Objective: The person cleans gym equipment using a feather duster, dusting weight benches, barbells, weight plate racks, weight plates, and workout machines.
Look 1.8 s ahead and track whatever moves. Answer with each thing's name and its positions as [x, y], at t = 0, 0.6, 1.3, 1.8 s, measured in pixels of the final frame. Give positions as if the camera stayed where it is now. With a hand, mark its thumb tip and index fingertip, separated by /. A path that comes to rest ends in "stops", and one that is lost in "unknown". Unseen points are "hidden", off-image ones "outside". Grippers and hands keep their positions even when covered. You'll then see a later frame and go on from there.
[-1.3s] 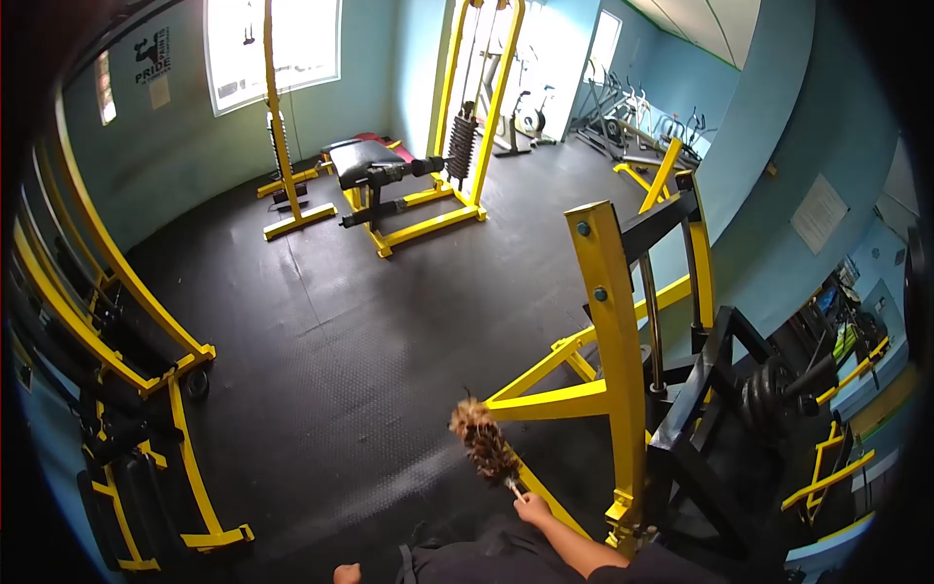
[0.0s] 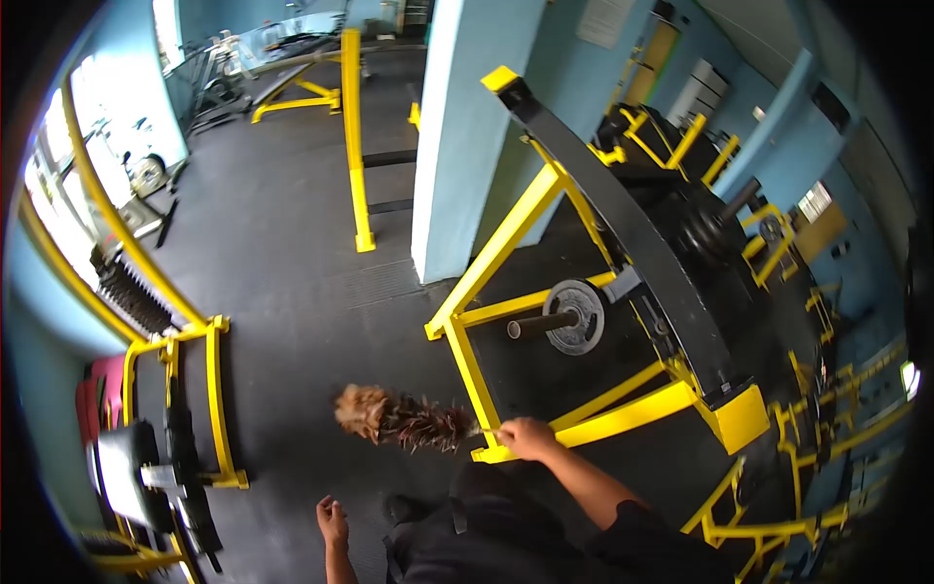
brown feather duster: [410, 420] [576, 282] [579, 376] [558, 366]
left hand: [336, 503]/[331, 497] [410, 352]/[407, 348] [409, 330]/[410, 329] [396, 336]/[397, 334]
right hand: [501, 436]/[505, 435] [628, 334]/[632, 334] [593, 443]/[596, 444] [558, 432]/[563, 436]

